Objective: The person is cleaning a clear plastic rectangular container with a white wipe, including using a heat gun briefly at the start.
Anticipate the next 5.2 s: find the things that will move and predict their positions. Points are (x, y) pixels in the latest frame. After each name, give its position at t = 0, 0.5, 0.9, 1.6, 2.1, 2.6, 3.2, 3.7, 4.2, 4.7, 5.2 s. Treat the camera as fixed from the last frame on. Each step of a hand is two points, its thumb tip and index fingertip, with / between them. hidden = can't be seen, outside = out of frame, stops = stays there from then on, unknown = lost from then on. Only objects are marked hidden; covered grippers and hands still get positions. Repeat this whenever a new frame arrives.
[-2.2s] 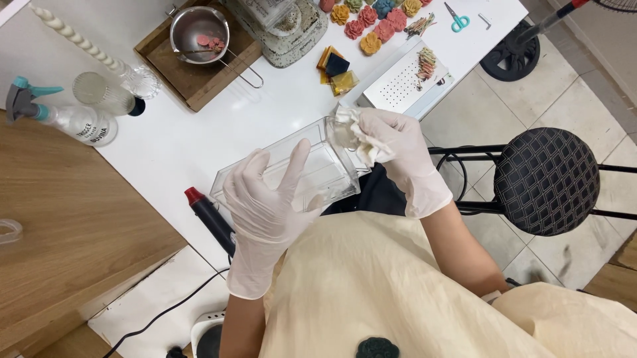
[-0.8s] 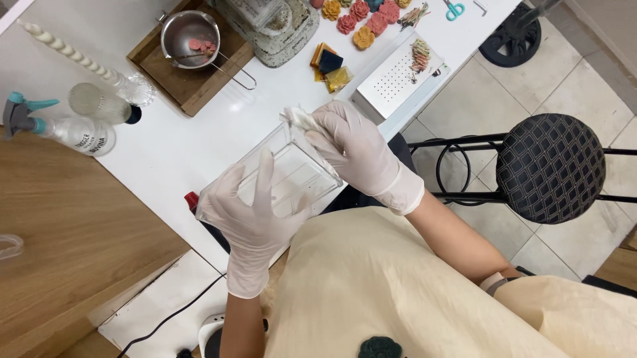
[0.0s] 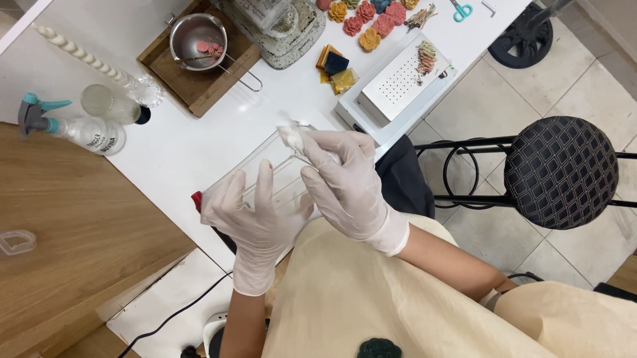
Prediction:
clear plastic rectangular container: (267, 179) (275, 168) (276, 159) (257, 163) (258, 171) (265, 175) (264, 172) (262, 171) (298, 174) (311, 181) (292, 165)
white wipe: (294, 135) (293, 180) (248, 160) (277, 155) (289, 150) (354, 170) (276, 155) (345, 146) (360, 170) (365, 167) (345, 142)
left hand: (313, 185)/(266, 164) (298, 180)/(241, 160) (292, 173)/(240, 161) (284, 176)/(241, 151) (283, 183)/(229, 166) (287, 188)/(222, 171) (299, 171)/(214, 174) (304, 183)/(198, 178) (329, 197)/(244, 152) (334, 206)/(257, 150) (322, 187)/(238, 152)
right hand: (306, 170)/(295, 136) (314, 184)/(296, 168) (265, 190)/(246, 146) (299, 179)/(280, 146) (319, 186)/(298, 158) (388, 162)/(368, 168) (304, 184)/(300, 161) (374, 158)/(368, 149) (345, 189)/(324, 167) (352, 196)/(349, 177) (368, 152)/(360, 137)

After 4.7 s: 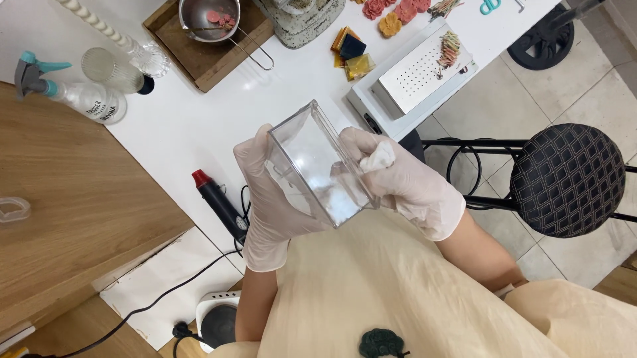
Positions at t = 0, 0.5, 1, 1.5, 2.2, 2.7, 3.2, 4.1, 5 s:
clear plastic rectangular container: (318, 167) (299, 149) (303, 143) (320, 164) (299, 155) (288, 155) (290, 161) (309, 158) (170, 200)
white wipe: (376, 157) (355, 130) (349, 101) (316, 102) (384, 117) (342, 143) (338, 123) (338, 104) hidden
left hand: (338, 195)/(266, 130) (328, 175)/(246, 131) (314, 165)/(251, 124) (335, 181)/(300, 145) (314, 174)/(255, 144) (322, 165)/(266, 146) (321, 166)/(309, 151) (333, 193)/(265, 130) (151, 220)/(161, 180)
right hand: (361, 185)/(358, 166) (378, 142)/(370, 126) (378, 132)/(371, 108) (326, 115)/(325, 96) (389, 130)/(394, 96) (345, 156)/(348, 130) (346, 150)/(342, 134) (361, 105)/(343, 85) (333, 152)/(326, 130)

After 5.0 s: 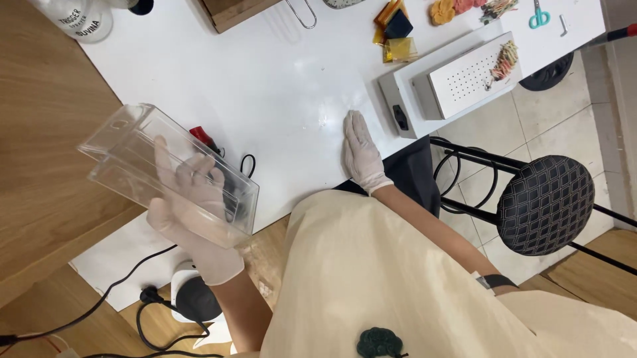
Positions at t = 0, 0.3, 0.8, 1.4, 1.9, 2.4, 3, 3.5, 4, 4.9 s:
clear plastic rectangular container: (171, 174) (179, 156) (173, 131) (183, 151) (213, 210) (218, 238) (222, 229) (221, 220) (228, 213) (216, 235)
left hand: (152, 201)/(157, 142) (162, 181)/(172, 126) (156, 148)/(173, 110) (179, 163)/(179, 127) (213, 232)/(204, 182) (219, 262)/(207, 206) (224, 253)/(215, 196) (220, 246)/(214, 186) (220, 233)/(224, 177) (209, 257)/(215, 199)
right hand: (349, 141)/(347, 116) (344, 102)/(335, 73) (341, 137)/(321, 116) (338, 159)/(317, 145) (304, 183)/(287, 161) (310, 147)/(302, 118) (376, 126)/(366, 98) (391, 156)/(376, 136) (333, 56)/(358, 24) (303, 59)/(307, 24)

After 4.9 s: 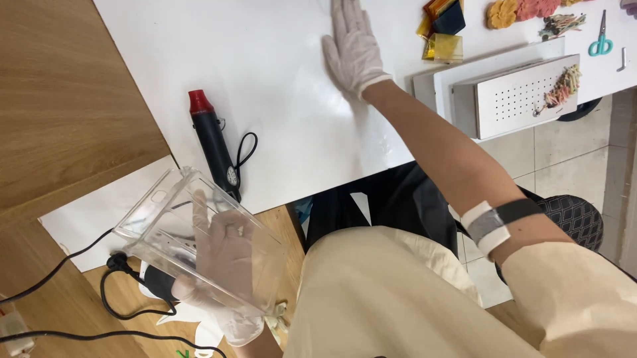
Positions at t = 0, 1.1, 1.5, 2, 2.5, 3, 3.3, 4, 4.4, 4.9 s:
clear plastic rectangular container: (199, 242) (196, 220) (261, 181) (309, 176) (329, 196) (494, 228) (627, 248) (629, 112) (574, 112) (540, 128)
white wipe: hidden hidden (380, 157) (397, 173) (474, 169) (527, 253) hidden hidden hidden (600, 253)
left hand: (189, 276)/(202, 194) (158, 262)/(210, 169) (187, 209)/(305, 126) (237, 186)/(351, 115) (274, 251)/(336, 94) (503, 338)/(487, 121) outside/(600, 141) (576, 236)/(552, 103) (541, 186)/(515, 120) (511, 190)/(498, 117)
right hand: (322, 39)/outside (303, 205)/(288, 181) (381, 186)/(376, 158) (410, 184)/(402, 166) (491, 183)/(488, 148) (544, 270)/(552, 254) (495, 264)/(502, 242) (590, 238)/(615, 224) (591, 219)/(600, 217) (629, 253)/(615, 256)

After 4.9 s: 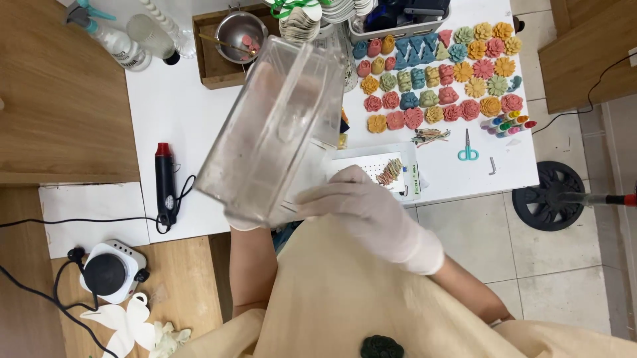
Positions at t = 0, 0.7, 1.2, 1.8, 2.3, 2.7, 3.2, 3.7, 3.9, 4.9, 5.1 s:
clear plastic rectangular container: (272, 131) (278, 146) (269, 134) (174, 87) (267, 106) (236, 102) (242, 97) (238, 100) (246, 95) (234, 118) (198, 110)
white wipe: (293, 206) (300, 197) (288, 203) (348, 139) (327, 114) (309, 94) (278, 127) (296, 101) (247, 132) (241, 137) (250, 142)
left hand: (234, 154)/(248, 123) (260, 86)/(282, 73) (245, 96)/(270, 85) (127, 132)/(176, 33) (278, 114)/(226, 92) (195, 105)/(220, 88) (196, 101)/(225, 73) (205, 105)/(210, 79) (222, 105)/(212, 81) (237, 128)/(212, 114) (192, 128)/(207, 101)
right hand: (330, 219)/(304, 210) (302, 188)/(289, 184) (294, 195)/(285, 190) (358, 139)/(356, 121) (325, 121)/(340, 93) (311, 122)/(309, 86) (285, 138)/(280, 115) (301, 109)/(294, 85) (265, 146)/(251, 124) (251, 145)/(235, 129) (257, 152)/(237, 138)

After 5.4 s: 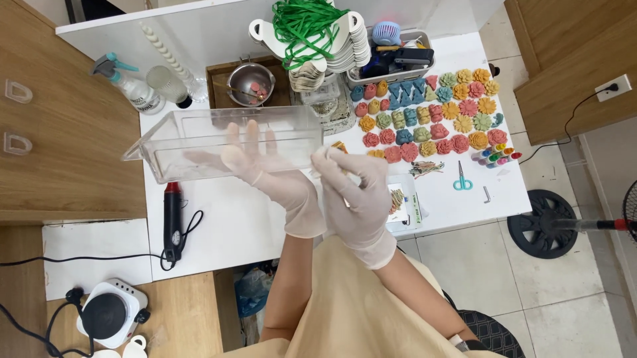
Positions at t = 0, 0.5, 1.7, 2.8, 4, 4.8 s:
clear plastic rectangular container: (231, 142) (226, 138) outside (176, 256) (536, 260) (500, 225)
white wipe: (322, 162) (308, 184) (277, 307) hidden hidden hidden
left hand: (223, 156)/(193, 154) (182, 163)/(193, 124) outside (130, 286)/(176, 224) (299, 178)/(304, 168) (461, 232)/(460, 201)
right hand: (325, 173)/(317, 158) (314, 192)/(308, 171) (278, 304)/(275, 305) (231, 272)/(238, 238) (517, 292)/(592, 271) (522, 258)/(523, 211)

